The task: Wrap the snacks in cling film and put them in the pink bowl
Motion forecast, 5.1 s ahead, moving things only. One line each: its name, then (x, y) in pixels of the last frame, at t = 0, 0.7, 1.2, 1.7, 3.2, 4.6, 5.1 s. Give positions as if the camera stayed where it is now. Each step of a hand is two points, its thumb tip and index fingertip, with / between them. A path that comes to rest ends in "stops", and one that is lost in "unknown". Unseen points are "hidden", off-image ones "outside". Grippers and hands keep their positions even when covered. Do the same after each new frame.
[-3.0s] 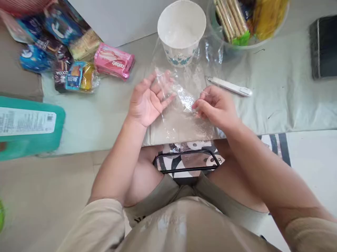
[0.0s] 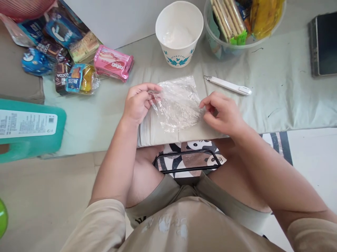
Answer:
clear cling film sheet: (177, 104) (178, 113) (189, 95) (178, 89) (183, 98) (187, 120) (191, 101)
left hand: (155, 87)/(158, 91) (161, 106)/(154, 101) (174, 101)/(173, 92) (177, 102)/(165, 99) (173, 103)/(173, 99) (164, 91)/(170, 90) (188, 108)/(183, 105)
right hand: (207, 116)/(200, 112) (187, 104)/(192, 93) (203, 90)/(209, 89) (189, 102)/(200, 90) (194, 101)/(193, 100) (194, 112)/(197, 106) (199, 97)/(196, 98)

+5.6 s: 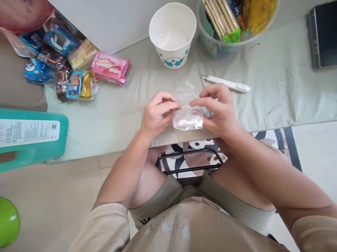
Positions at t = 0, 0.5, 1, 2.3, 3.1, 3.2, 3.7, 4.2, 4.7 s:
clear cling film sheet: (188, 111) (185, 111) (184, 107) (184, 108) (183, 109) (181, 110) (183, 110) (184, 117) (183, 116)
left hand: (177, 108)/(181, 110) (182, 121)/(181, 117) (180, 111)/(179, 102) (172, 107)/(169, 95) (173, 110)/(173, 105) (173, 110)/(174, 106) (173, 111)/(176, 107) (187, 125)/(186, 109) (186, 118)/(179, 122)
right hand: (191, 110)/(188, 108) (189, 121)/(187, 119) (190, 108)/(192, 117) (187, 105)/(194, 113) (187, 103)/(191, 105) (187, 107)/(185, 110) (185, 115)/(179, 101) (188, 109)/(185, 112) (184, 114)/(187, 107)

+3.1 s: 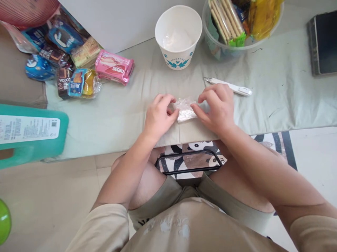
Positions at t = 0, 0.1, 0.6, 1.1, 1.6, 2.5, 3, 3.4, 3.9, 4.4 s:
clear cling film sheet: (185, 110) (184, 111) (185, 111) (187, 118) (186, 117) (187, 120) (180, 91) (160, 14) hidden hidden
left hand: (176, 110)/(176, 105) (176, 110)/(177, 107) (176, 111)/(178, 108) (190, 126)/(189, 110) (189, 119)/(182, 122) (195, 100)/(184, 109) (182, 91)/(173, 95) (165, 30)/(155, 27) (174, 59)/(174, 53) (191, 25)/(184, 17)
right hand: (190, 104)/(194, 106) (190, 107)/(188, 111) (187, 116)/(182, 101) (192, 109)/(188, 112) (189, 115)/(190, 108) (185, 110)/(192, 116) (194, 94)/(202, 91) (208, 87)/(210, 89) (209, 79)/(211, 85) (255, 35)/(248, 56)

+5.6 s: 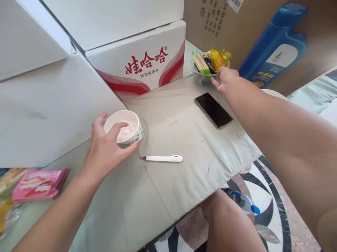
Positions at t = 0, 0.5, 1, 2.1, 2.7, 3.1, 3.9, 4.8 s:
clear plastic bowl of snacks: (210, 67) (191, 53) stops
pink scalloped bowl: outside outside outside outside (84, 205) (96, 189) stops
white paper cup with teal print: outside outside outside outside (68, 219) (82, 201) (273, 104) (271, 105)
left hand: (133, 141)/(128, 128) (126, 145)/(119, 133) outside/(9, 222) outside outside (85, 222)/(93, 216) (146, 219)/(158, 227) (117, 205)/(121, 202)
right hand: (219, 71)/(219, 66) (197, 52)/(197, 55) (96, 168)/(88, 176) outside (119, 226)/(104, 250) (139, 205)/(120, 222) (269, 138)/(280, 138) (259, 117)/(271, 107)

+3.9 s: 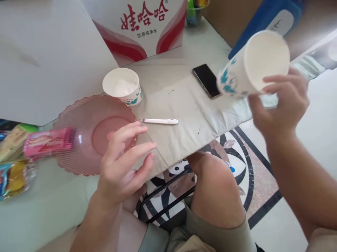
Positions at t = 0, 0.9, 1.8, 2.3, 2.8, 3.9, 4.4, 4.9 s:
pink scalloped bowl: (96, 135) (96, 135) (96, 135) (109, 134) (68, 128) (71, 126) stops
white paper cup with teal print: (255, 64) (256, 78) hidden hidden hidden hidden hidden hidden
pink Nabati wafer packs: (48, 142) (48, 142) (56, 146) (19, 153) hidden (124, 142) (121, 139) (72, 145)
white utility knife: (160, 121) (160, 121) (160, 121) (160, 121) (160, 121) (152, 138) (144, 145) (156, 134)
clear cling film wrapper: (48, 142) (48, 142) (57, 145) (23, 151) hidden (131, 142) (129, 138) (92, 144)
left hand: (146, 151)/(157, 150) (121, 142)/(125, 138) (75, 144)/(48, 141) (31, 159)/outside unknown
right hand: (247, 98)/(255, 97) (244, 90)/(256, 80) (136, 130)/(129, 123) (138, 129)/(141, 122) (101, 138)/(117, 133) (149, 138)/(153, 145) (145, 148)/(156, 158) (157, 139)/(164, 144)

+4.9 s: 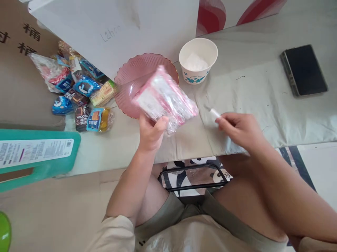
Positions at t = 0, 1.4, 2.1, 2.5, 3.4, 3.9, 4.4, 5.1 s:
pink Nabati wafer packs: (165, 100) (187, 130) (181, 137) (181, 137) (181, 137) (181, 137) (181, 137) (177, 138)
white utility knife: (216, 115) (227, 107) (231, 112) stops
clear cling film wrapper: (168, 105) (208, 127) (175, 136) (177, 138) (183, 149) (180, 152) (172, 154) (181, 158)
left hand: (171, 117)/(165, 103) (178, 131)/(173, 123) (146, 147)/(144, 147) (158, 138)/(155, 129) (170, 159)/(165, 165) (156, 138)/(158, 127) (146, 122)/(149, 124) (158, 134)/(158, 135)
right hand: (216, 121)/(219, 128) (231, 122)/(227, 117) (205, 127)/(201, 128) (204, 142)/(201, 147) (211, 140)/(216, 146) (203, 139)/(200, 126) (211, 119)/(204, 114) (180, 146)/(172, 129)

